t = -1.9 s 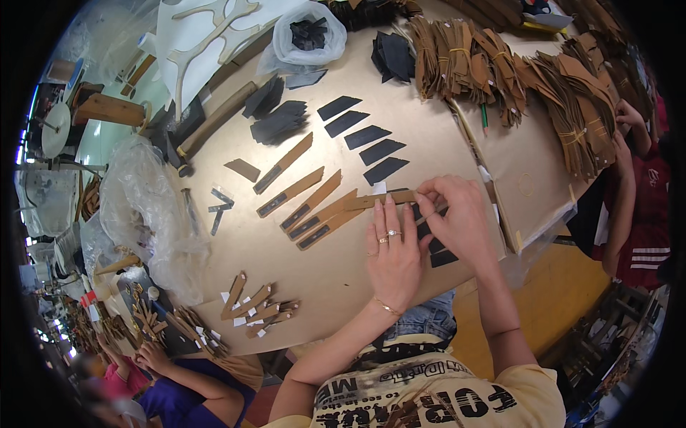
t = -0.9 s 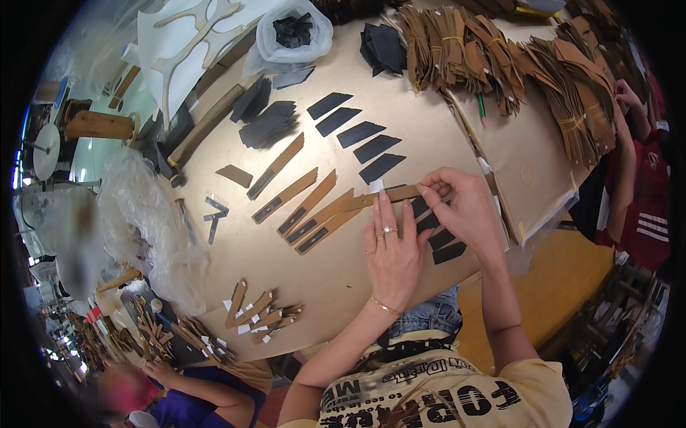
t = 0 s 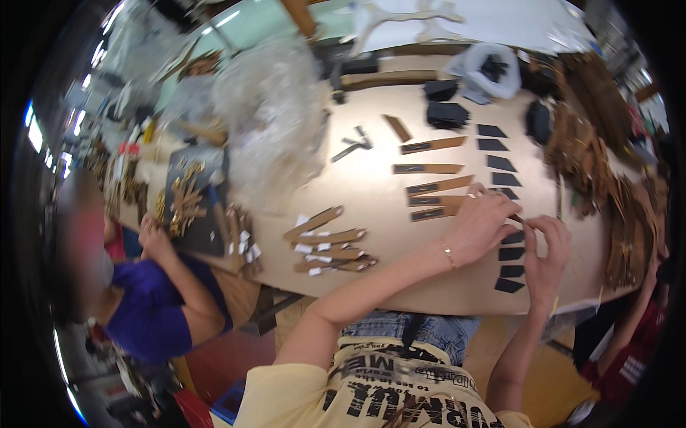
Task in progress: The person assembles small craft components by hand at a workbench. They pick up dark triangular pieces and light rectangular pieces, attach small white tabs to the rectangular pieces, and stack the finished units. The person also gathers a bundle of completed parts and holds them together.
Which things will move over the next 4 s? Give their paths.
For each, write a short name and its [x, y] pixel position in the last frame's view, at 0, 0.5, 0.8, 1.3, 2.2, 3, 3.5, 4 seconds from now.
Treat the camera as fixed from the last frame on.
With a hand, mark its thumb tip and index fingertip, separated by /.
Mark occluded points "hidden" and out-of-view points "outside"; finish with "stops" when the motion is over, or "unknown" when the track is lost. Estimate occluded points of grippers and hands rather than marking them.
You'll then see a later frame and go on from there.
brown leather strap with white tab: [504, 211] [323, 226] [323, 224] [308, 228] stops
brown leather strap with metal plate: [439, 212] [449, 227] [449, 225] [453, 231] [490, 229] [478, 234] [454, 202] [488, 238]
left hand: [509, 232]/[514, 214] [334, 219]/[330, 214] [324, 215]/[321, 206] [371, 236]/[371, 224] [484, 236]/[492, 223] [472, 237]/[470, 227] [460, 217]/[457, 207] [483, 239]/[485, 227]
right hand: [528, 230]/[533, 223] [472, 253]/[480, 237] [461, 244]/[469, 232] [472, 245]/[475, 242] [521, 234]/[512, 223] [535, 243]/[535, 230] [513, 244]/[519, 219] [520, 239]/[517, 219]

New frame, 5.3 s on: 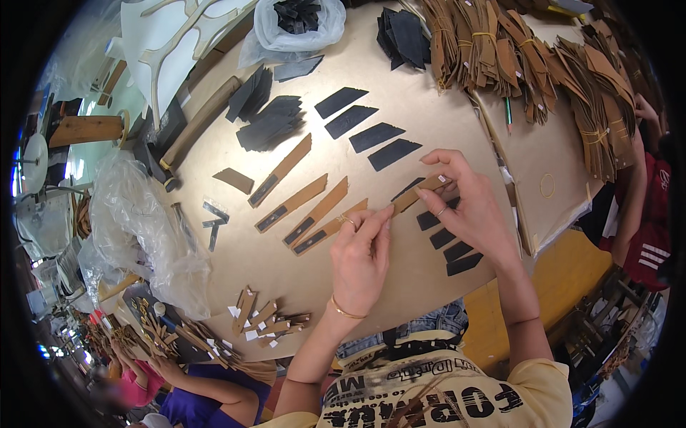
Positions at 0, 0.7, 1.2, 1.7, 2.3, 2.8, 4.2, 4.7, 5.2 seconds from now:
brown leather strap with metal plate: [405, 200] [404, 198] [407, 195] [406, 194] [402, 192] [420, 183] [418, 185] [420, 185] [411, 186]
small white paper tab: hidden hidden hidden hidden hidden hidden hidden [158, 223] [361, 225]
left hand: [388, 222]/[390, 206] [386, 230]/[396, 205] [387, 231]/[396, 204] [386, 230]/[396, 203] [384, 217]/[390, 193] [396, 224]/[390, 204] [146, 228]/[146, 229] [150, 234]/[151, 232] [352, 227]/[348, 218]
right hand: [424, 193]/[428, 159] [424, 192]/[428, 159] [431, 182]/[437, 144] [434, 182]/[435, 157] [429, 213]/[418, 181] [416, 197]/[420, 191] [428, 183]/[438, 189] [428, 183]/[441, 188] [417, 188]/[424, 186]

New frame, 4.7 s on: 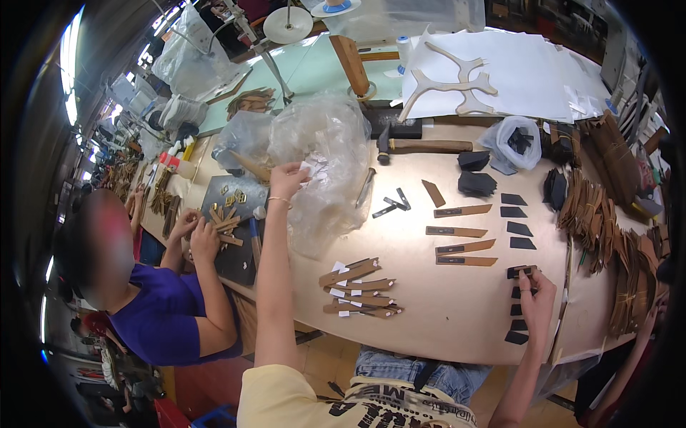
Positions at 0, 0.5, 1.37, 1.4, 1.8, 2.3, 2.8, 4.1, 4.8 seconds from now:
brown leather strap with metal plate: [521, 272] [517, 271] [513, 269] [513, 269] [511, 270] [510, 289] [353, 272] stops
brown leather strap with metal plate: [466, 261] [466, 261] [466, 261] [466, 261] [466, 261] [466, 261] [466, 261] [466, 256] [450, 296]
small white paper tab: [307, 169] [479, 273] [496, 270] [497, 270] [504, 269] [427, 271] [339, 267] hidden hidden
small white paper tab: hidden hidden hidden hidden hidden hidden hidden [322, 202] [436, 275]
left hand: [306, 167]/[303, 167] [481, 267]/[479, 262] [503, 261]/[498, 261] [503, 261]/[497, 260] [498, 272]/[499, 268] [506, 290]/[507, 281] [342, 244]/[337, 237] [312, 192]/[318, 196] [442, 296]/[435, 299]
right hand: [524, 275]/[528, 284] [520, 271]/[520, 276] [501, 292]/[506, 278] [498, 294]/[503, 280] [520, 278]/[526, 264] [522, 294]/[528, 278] [475, 309]/[480, 291] [472, 272]/[468, 257] [501, 260]/[517, 240]

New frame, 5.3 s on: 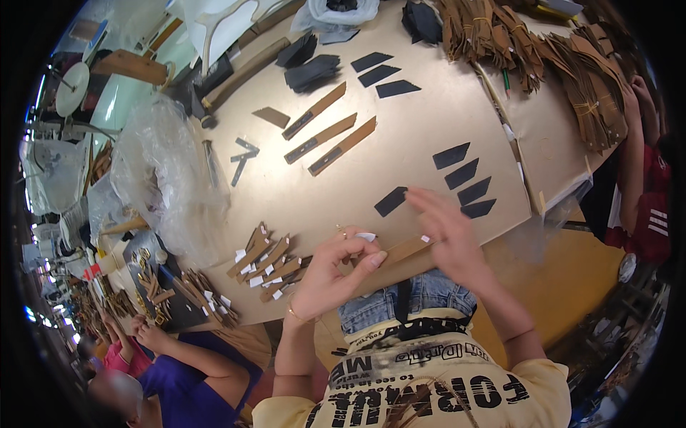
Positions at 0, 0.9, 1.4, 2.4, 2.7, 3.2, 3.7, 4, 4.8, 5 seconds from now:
brown leather strap with metal plate: [399, 253] [379, 232] [383, 213] [381, 208] [381, 207] [386, 203] stops
small white paper tab: [366, 236] [341, 215] [350, 241] hidden hidden hidden hidden hidden hidden hidden
left hand: [380, 258]/[375, 262] [364, 230]/[362, 218] [371, 227]/[365, 237] [372, 219]/[360, 233] [377, 217]/[362, 235] [379, 210]/[360, 236] stops
right hand: [417, 226]/[414, 189] [407, 225]/[406, 213] [406, 207]/[407, 193] [401, 202]/[404, 187] [402, 202]/[404, 186] [401, 201]/[402, 182] [415, 188]/[416, 163] [415, 191]/[419, 165] [421, 198]/[407, 185] [421, 213]/[407, 190]

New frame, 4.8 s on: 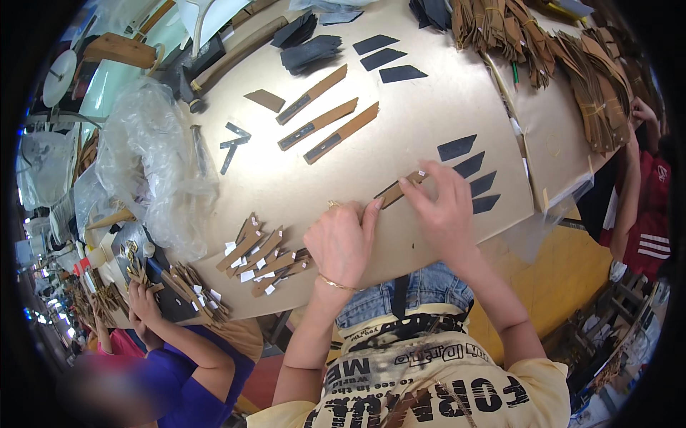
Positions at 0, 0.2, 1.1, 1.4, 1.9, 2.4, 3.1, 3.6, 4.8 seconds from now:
small white paper tab: hidden hidden hidden hidden [351, 203] [385, 230] [378, 204] [371, 195] hidden
left hand: [379, 199]/[355, 227] [378, 200]/[358, 226] [383, 204]/[375, 199] [379, 205]/[373, 200] [362, 211]/[348, 183] [372, 224]/[363, 224] [381, 207]/[364, 169] [377, 211]/[367, 161] [386, 206]/[381, 170]
right hand: [423, 190]/[409, 176] [421, 205]/[408, 181] [397, 203]/[398, 193] [399, 203]/[399, 191] [400, 198]/[403, 188] [399, 198]/[402, 190] [397, 198]/[400, 192] [393, 226]/[382, 205] [413, 203]/[413, 179]

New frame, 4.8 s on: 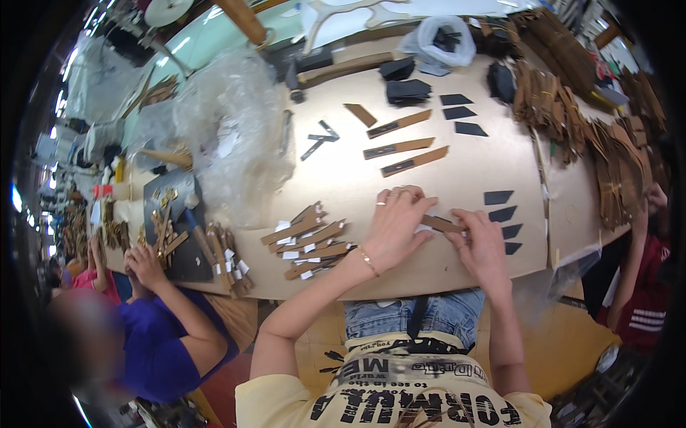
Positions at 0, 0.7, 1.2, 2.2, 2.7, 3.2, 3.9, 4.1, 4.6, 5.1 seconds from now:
brown leather strap with metal plate: [434, 223] [298, 234] stops
brown leather strap with metal plate: [415, 162] [415, 162] [415, 162] [417, 235] [396, 229] [443, 262] [438, 214] stops
black angled reinforcement piece: [469, 128] [469, 128] [469, 128] [469, 128] [464, 131] [436, 212] stops
small white paper tab: hidden hidden hidden hidden hidden [403, 276] [396, 248] [395, 247] [396, 249] [407, 253]
left hand: [430, 232]/[435, 201] [270, 209]/[258, 200] [223, 152]/[213, 158] [398, 214]/[405, 203] [401, 244]/[392, 243] [433, 279]/[429, 276] [409, 234]/[419, 223] [408, 234]/[422, 220] [406, 240]/[422, 221] [409, 245]/[425, 222]
right hand: [452, 236]/[456, 216] [447, 233]/[449, 212] [433, 204]/[434, 184] [438, 242]/[427, 228] [442, 165]/[456, 136] [474, 246]/[453, 223] [451, 212]/[458, 189] [451, 211]/[459, 188] [450, 211]/[458, 189] [454, 209]/[463, 185]

